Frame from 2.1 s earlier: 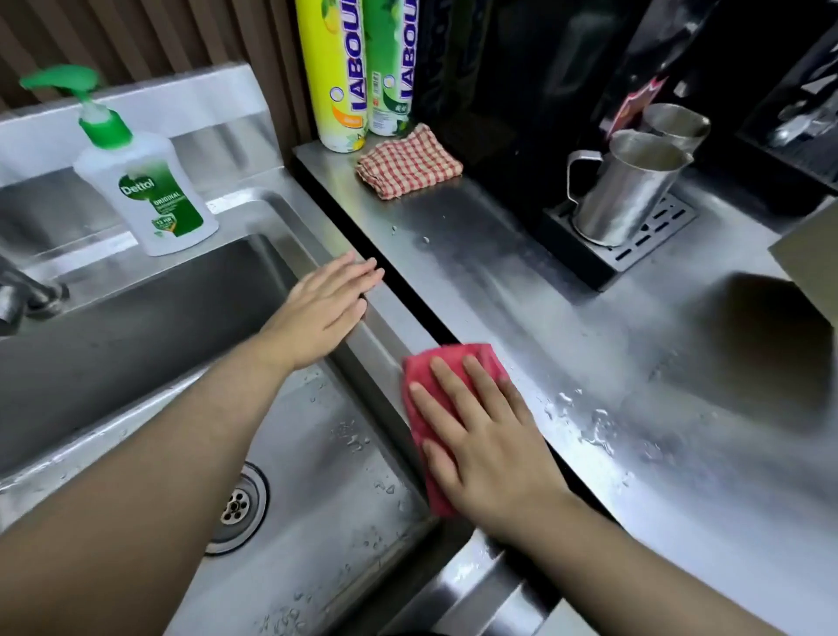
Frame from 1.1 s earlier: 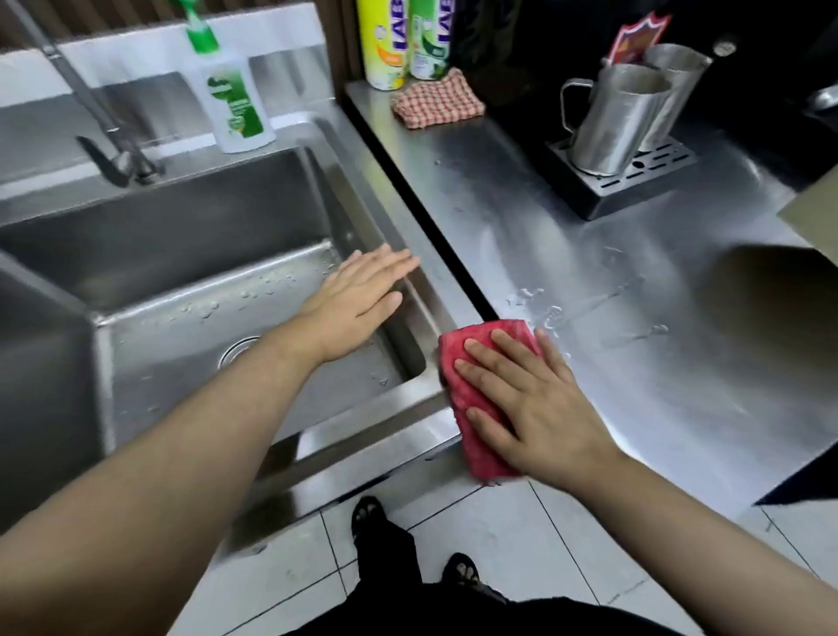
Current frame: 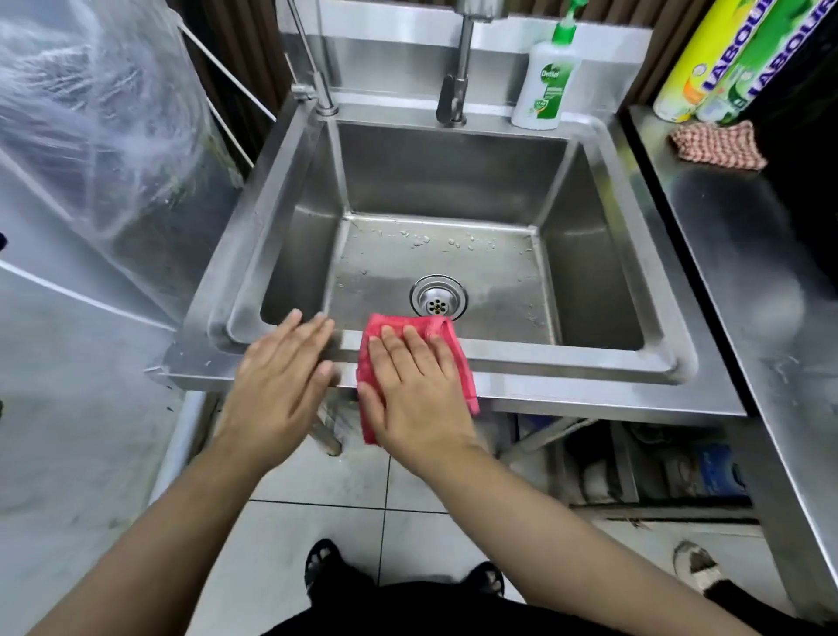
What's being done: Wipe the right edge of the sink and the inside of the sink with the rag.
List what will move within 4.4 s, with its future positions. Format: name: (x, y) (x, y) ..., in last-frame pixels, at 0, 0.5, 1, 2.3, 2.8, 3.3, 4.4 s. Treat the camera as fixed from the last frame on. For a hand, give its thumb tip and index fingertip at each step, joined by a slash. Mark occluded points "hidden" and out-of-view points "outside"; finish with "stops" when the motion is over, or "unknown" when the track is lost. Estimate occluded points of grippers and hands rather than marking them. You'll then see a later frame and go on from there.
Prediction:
red rag: (415, 370) (397, 370) (351, 369) (267, 224) (301, 134) (305, 136) (410, 102)
left hand: (332, 360)/(330, 326) (271, 368)/(280, 336) (184, 370)/(199, 325) (202, 309)/(218, 267) (269, 183)/(263, 156) (269, 176)/(272, 148) (308, 120)/(316, 111)
right hand: (369, 385)/(383, 346) (345, 369)/(376, 341) (303, 373)/(334, 340) (240, 219)/(240, 184) (279, 125)/(277, 100) (279, 128)/(278, 100) (412, 88)/(413, 80)

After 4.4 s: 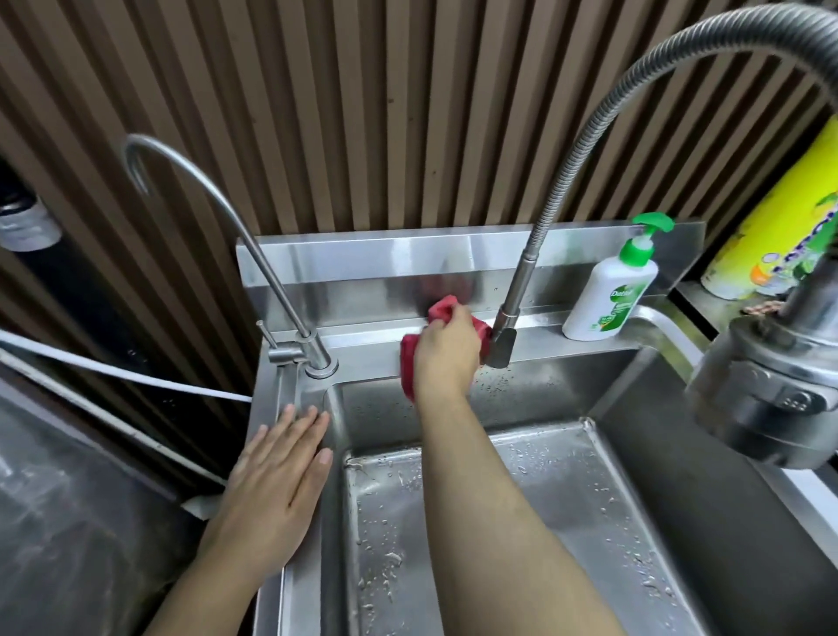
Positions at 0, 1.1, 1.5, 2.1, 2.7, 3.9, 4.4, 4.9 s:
red rag: (443, 341) (481, 472) (423, 476) (437, 475) (417, 501) (420, 573) (435, 512) outside
left hand: (323, 456)/(319, 400) (320, 483)/(312, 423) (316, 481)/(310, 427) (312, 480)/(309, 431) (309, 477)/(306, 431) outside outside/(306, 623) (325, 497)/(309, 442)
right hand: (445, 327)/(438, 311) (470, 467)/(473, 430) (394, 487)/(406, 453) (416, 491)/(416, 454) (409, 513)/(395, 481) (422, 605)/(395, 566) (434, 534)/(413, 501) outside

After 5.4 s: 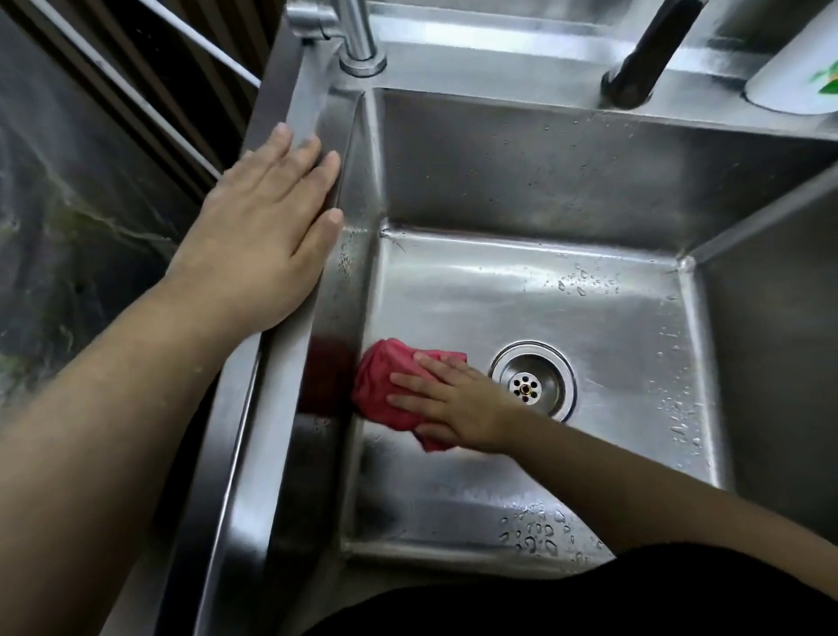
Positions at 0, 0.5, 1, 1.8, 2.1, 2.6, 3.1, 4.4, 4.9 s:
red rag: (406, 389) (449, 314) (477, 505) (504, 524) (547, 542) (556, 496) (682, 503) (651, 343) (491, 274)
left hand: (336, 210)/(326, 151) (343, 215)/(338, 148) (347, 217)/(336, 150) (486, 560)/(532, 501) (547, 564)/(580, 543) (545, 530)/(583, 490) (683, 541)/(726, 508) (684, 364)/(670, 311) (523, 278)/(485, 246)
right hand: (419, 430)/(396, 398) (424, 341)/(431, 297) (507, 539)/(462, 510) outside outside outside outside outside outside

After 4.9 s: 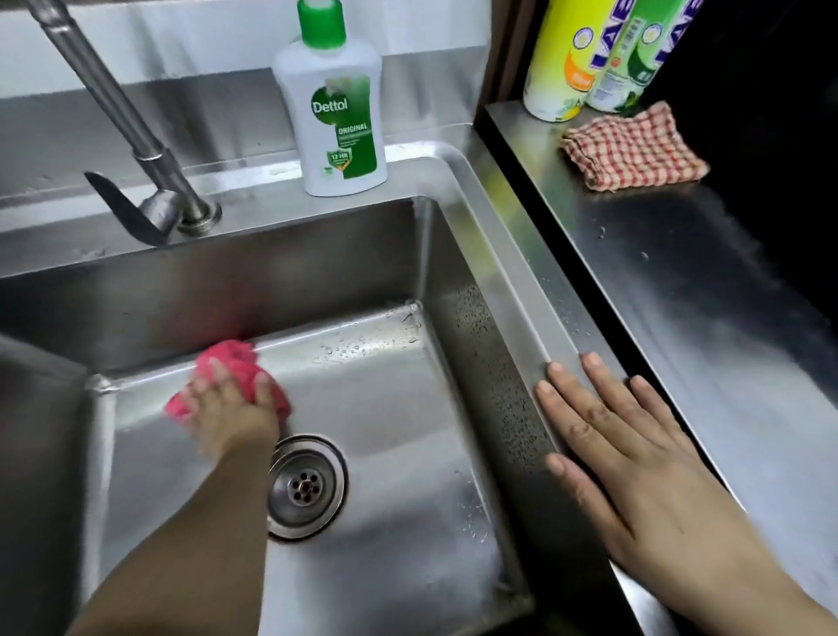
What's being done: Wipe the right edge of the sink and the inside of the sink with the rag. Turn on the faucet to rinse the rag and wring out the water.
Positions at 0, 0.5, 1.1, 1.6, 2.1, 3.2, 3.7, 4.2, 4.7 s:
red rag: (229, 387) (393, 328) (429, 436) (424, 414) (373, 428) (209, 478) (265, 488) (237, 495) (224, 486)
faucet spray head on flexible neck: hidden hidden hidden hidden outside (98, 373) (210, 472) (185, 481) (185, 481)
left hand: (263, 378)/(216, 362) (431, 338)/(404, 307) (446, 470)/(447, 406) (435, 418)/(392, 389) (374, 425)/(362, 416) (163, 464)/(188, 436) (233, 452)/(232, 454) (193, 473)/(213, 467) (178, 465)/(208, 461)

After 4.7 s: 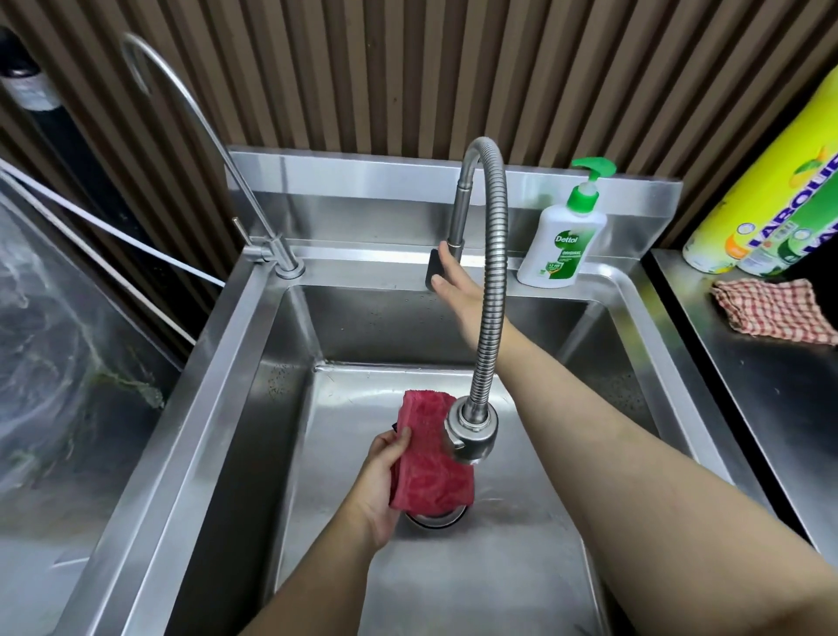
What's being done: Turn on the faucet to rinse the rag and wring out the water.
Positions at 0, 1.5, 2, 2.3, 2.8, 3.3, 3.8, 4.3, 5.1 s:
red rag: (431, 455) (436, 501) (449, 475) (443, 471) (440, 482) (434, 472) (427, 457) (431, 458) (436, 455)
left hand: (415, 429)/(417, 436) (436, 456)/(437, 447) (422, 468)/(430, 476) (413, 462)/(398, 447) (431, 449)/(418, 450) (433, 457)/(415, 443) (424, 463)/(422, 441) (425, 459)/(422, 443) (426, 451)/(429, 438)
right hand: (428, 276)/(433, 251) (465, 450)/(461, 446) (477, 438)/(474, 433) (479, 449)/(480, 446) (457, 457)/(440, 454) (473, 491)/(441, 459) (450, 467)/(448, 461) (469, 349)/(459, 338) (438, 256)/(426, 256)

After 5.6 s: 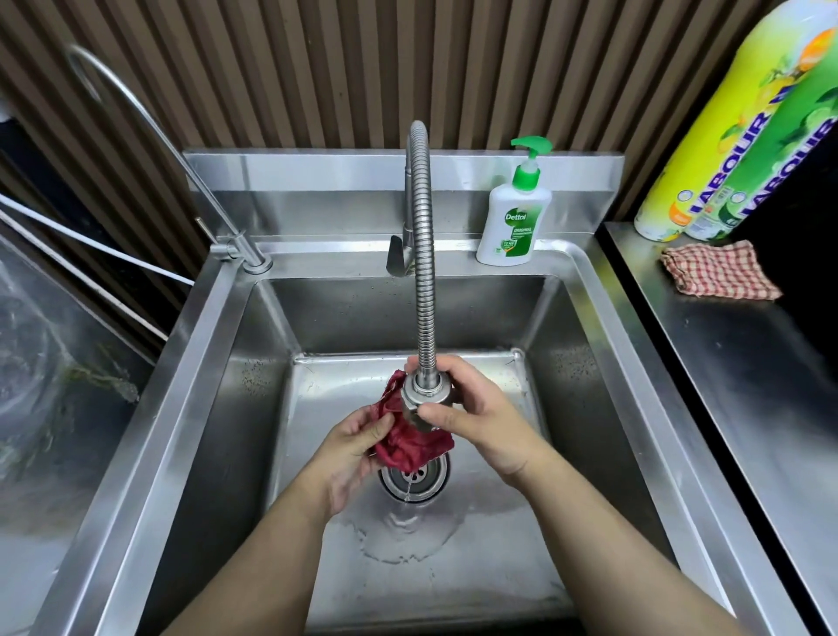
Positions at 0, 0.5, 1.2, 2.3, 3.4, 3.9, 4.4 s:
red rag: (410, 430) (407, 410) (407, 397) (422, 395) (410, 443) (410, 450) (423, 434)
faucet spray head on flexible neck: (427, 399) (425, 271) (400, 95) (399, 202) stops
left hand: (394, 417)/(402, 409) (390, 404)/(396, 395) (388, 391)/(394, 382) (402, 389)/(409, 379) (410, 398)/(407, 407) (399, 409)/(404, 427) (414, 391)/(415, 412)
right hand: (413, 410)/(409, 373) (416, 241)/(404, 180) (378, 12)/outside (435, 114)/(436, 49) (428, 407)/(417, 426) (419, 432)/(423, 436) (420, 417)/(411, 432)

